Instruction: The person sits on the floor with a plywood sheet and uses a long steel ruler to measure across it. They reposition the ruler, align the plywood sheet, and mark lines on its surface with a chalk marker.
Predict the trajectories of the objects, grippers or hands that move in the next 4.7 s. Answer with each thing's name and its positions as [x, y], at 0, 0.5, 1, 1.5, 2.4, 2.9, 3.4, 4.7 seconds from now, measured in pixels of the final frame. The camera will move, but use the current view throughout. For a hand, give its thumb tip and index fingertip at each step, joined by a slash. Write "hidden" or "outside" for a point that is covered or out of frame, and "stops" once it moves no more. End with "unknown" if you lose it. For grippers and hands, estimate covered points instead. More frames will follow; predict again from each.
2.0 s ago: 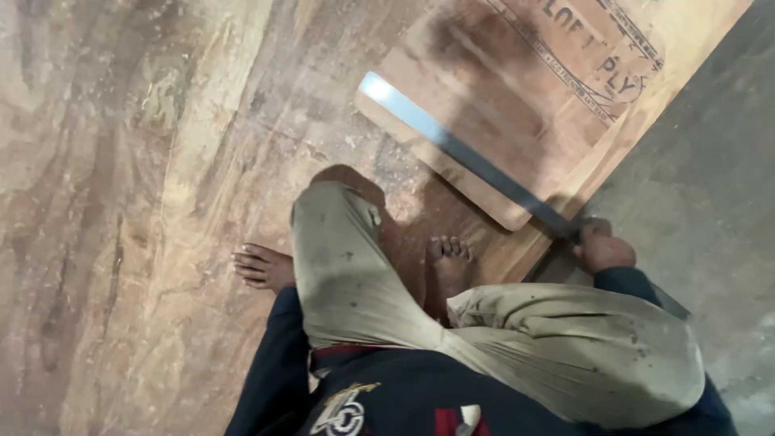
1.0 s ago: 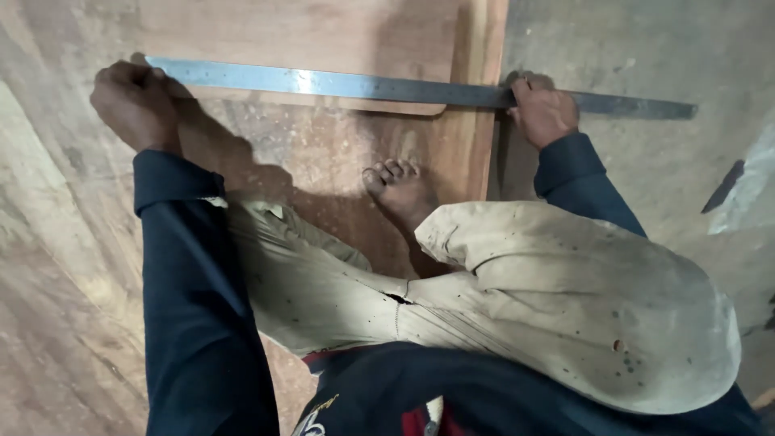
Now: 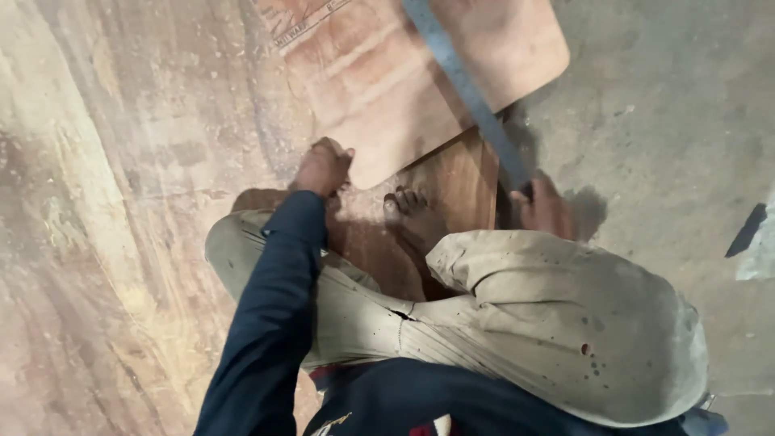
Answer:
long steel ruler: [478, 109] [470, 131] [466, 121] [466, 122] [384, 80] [286, 144] [252, 134] [247, 139]
small printed plywood board: [406, 55] [416, 86] [411, 84] [413, 86] [402, 31] [397, 34] [397, 34] outside
left hand: [355, 150]/[337, 159] [363, 154]/[350, 163] [362, 155]/[350, 165] [365, 156]/[350, 164] [358, 154]/[338, 159] [216, 145]/[169, 137] [334, 151]/[331, 157] [260, 147]/[270, 151]
right hand: [517, 195]/[529, 188] [490, 193]/[508, 192] [490, 195]/[511, 192] [489, 194]/[508, 192] [469, 208]/[483, 201] [432, 213]/[444, 198] [406, 207]/[399, 184] [660, 102]/[622, 102]

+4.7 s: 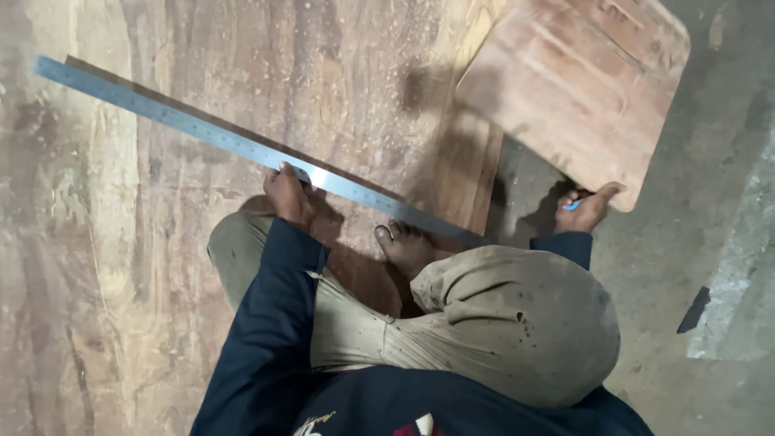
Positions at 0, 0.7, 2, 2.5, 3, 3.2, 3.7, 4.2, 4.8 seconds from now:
long steel ruler: [266, 156] [250, 170] [143, 169] [183, 161] [205, 135] [221, 127] [240, 128] stops
small printed plywood board: [579, 91] [539, 106] stops
blue and pink chalk marker: [572, 206] hidden hidden hidden hidden hidden [434, 182] [419, 168] [435, 168]
left hand: [283, 161]/[291, 166] [241, 150]/[251, 152] [193, 284]/[154, 300] [201, 280]/[161, 297] [201, 275]/[163, 293] unknown
right hand: [625, 183]/[595, 179] [469, 237]/[472, 224] [409, 184]/[417, 172] [407, 177]/[417, 169] [418, 173]/[427, 154] [429, 157]/[443, 147] [431, 186]/[436, 176] [419, 167]/[426, 160] [429, 170]/[434, 165]

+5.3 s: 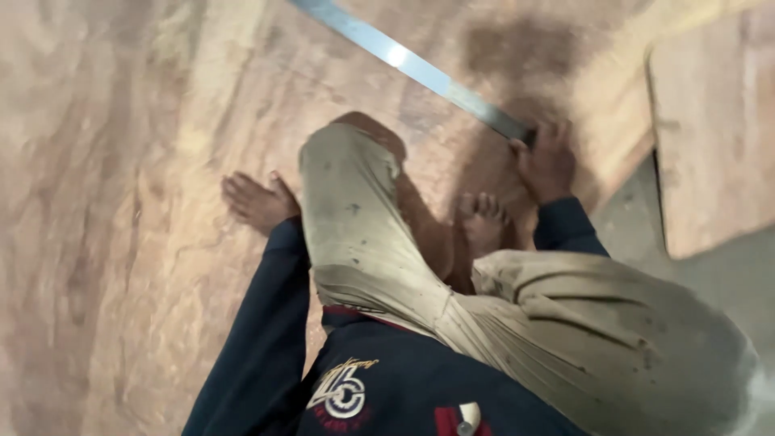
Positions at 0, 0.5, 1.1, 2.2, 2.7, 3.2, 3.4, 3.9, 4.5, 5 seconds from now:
long steel ruler: [394, 55] [426, 89] [645, 217] [654, 204] [684, 228] [660, 211] [623, 176] [678, 190] [670, 252] [671, 249]
left hand: [274, 173]/[233, 173] [274, 171]/[233, 172] [273, 169]/[231, 171] [294, 153]/[254, 151] [273, 170]/[234, 172] unknown
right hand: [513, 142]/[535, 130] [604, 210]/[614, 212] [580, 213]/[604, 199] [666, 209]/[669, 213] [648, 236]/[683, 223] [642, 231]/[659, 214] [620, 215]/[631, 189] [660, 215]/[677, 194] [658, 259]/[666, 252] [666, 258]/[670, 250]

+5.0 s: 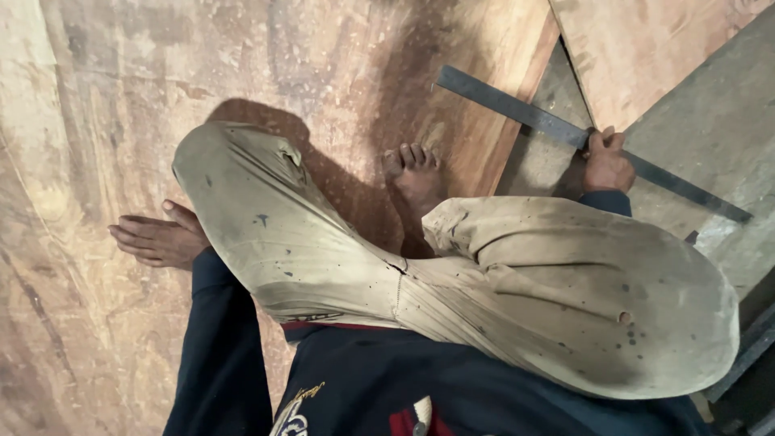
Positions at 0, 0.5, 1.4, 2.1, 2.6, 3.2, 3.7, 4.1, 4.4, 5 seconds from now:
long steel ruler: [591, 143] [589, 142] [591, 146] [542, 157] [542, 157] [542, 157] [553, 157] [552, 166] [554, 185] [497, 62]
small printed plywood board: [648, 42] [648, 42] [648, 42] [672, 16] [674, 1] outside outside outside outside outside
blue and pink chalk marker: hidden hidden hidden [563, 135] [546, 102] [494, 146] hidden hidden hidden hidden
left hand: [163, 202]/[118, 221] [165, 204]/[120, 222] [163, 200]/[118, 218] [168, 201]/[126, 222] [123, 202]/[114, 226] [493, 22]/[507, 11] outside outside outside [127, 3]/[130, 12]
right hand: [590, 150]/[592, 140] [553, 147]/[574, 111] [542, 134]/[545, 110] [598, 106]/[586, 101] [586, 62]/[573, 62] [527, 93]/[504, 101] [521, 166]/[545, 147] [543, 170]/[553, 158] [575, 189]/[581, 192] [486, 62]/[501, 64]

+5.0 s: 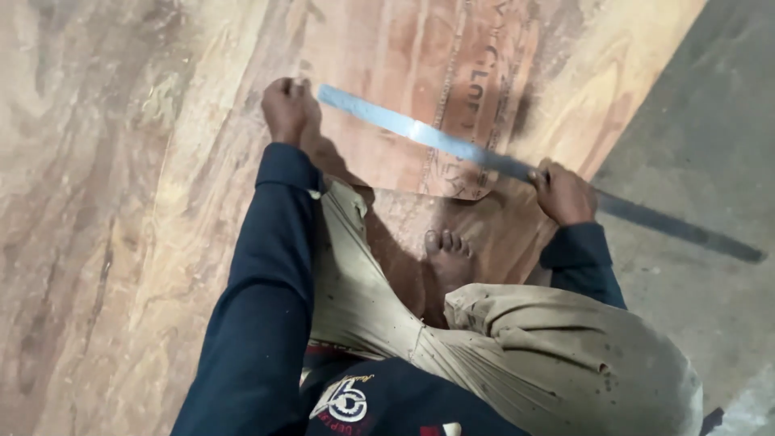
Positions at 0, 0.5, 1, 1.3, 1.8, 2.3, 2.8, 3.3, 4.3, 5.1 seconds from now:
long steel ruler: [539, 177] [532, 145] [537, 144] [539, 146] [544, 145] [541, 146] [540, 146] [536, 146] [536, 144] [525, 145]
left hand: [294, 78]/[292, 83] [306, 90]/[297, 82] [299, 82]/[299, 85] [309, 86]/[300, 89] [332, 98]/[308, 95] [332, 98]/[306, 93] [331, 99]/[304, 91] [330, 98]/[304, 92] [330, 98]/[302, 91] [327, 98]/[297, 87]
right hand: [530, 176]/[542, 181] [545, 162]/[562, 138] [557, 158]/[564, 143] [557, 159]/[564, 144] [557, 161]/[563, 141] [553, 162]/[562, 144] [550, 160]/[561, 142] [553, 164]/[562, 143] [551, 162]/[562, 142] [541, 162]/[554, 143]

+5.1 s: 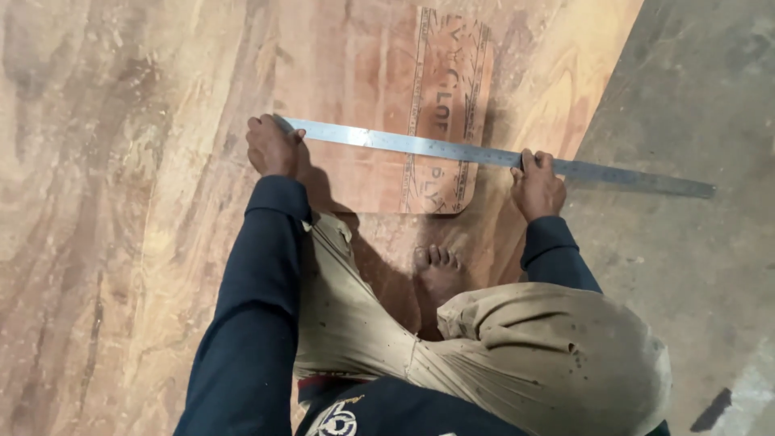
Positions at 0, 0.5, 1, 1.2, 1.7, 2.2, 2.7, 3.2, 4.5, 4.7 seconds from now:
small printed plywood board: [381, 107] [381, 107] [381, 107] [381, 107] [381, 107] [381, 107] [381, 107] [380, 119] [396, 110] [398, 107]
left hand: [304, 134]/[275, 127] [304, 131]/[275, 125] [305, 130]/[275, 126] [304, 129]/[277, 127] [305, 131]/[276, 128] [305, 128]/[275, 126] [305, 129]/[274, 123] [306, 124]/[273, 124] [359, 143]/[344, 160] [368, 148]/[354, 161]
right hand: [514, 171]/[524, 152] [515, 172]/[525, 155] [516, 168]/[526, 156] [517, 167]/[527, 155] [516, 168]/[526, 157] [516, 167]/[526, 156] [517, 169]/[526, 156] [520, 167]/[529, 160] [511, 190]/[526, 183] [508, 191]/[524, 183]

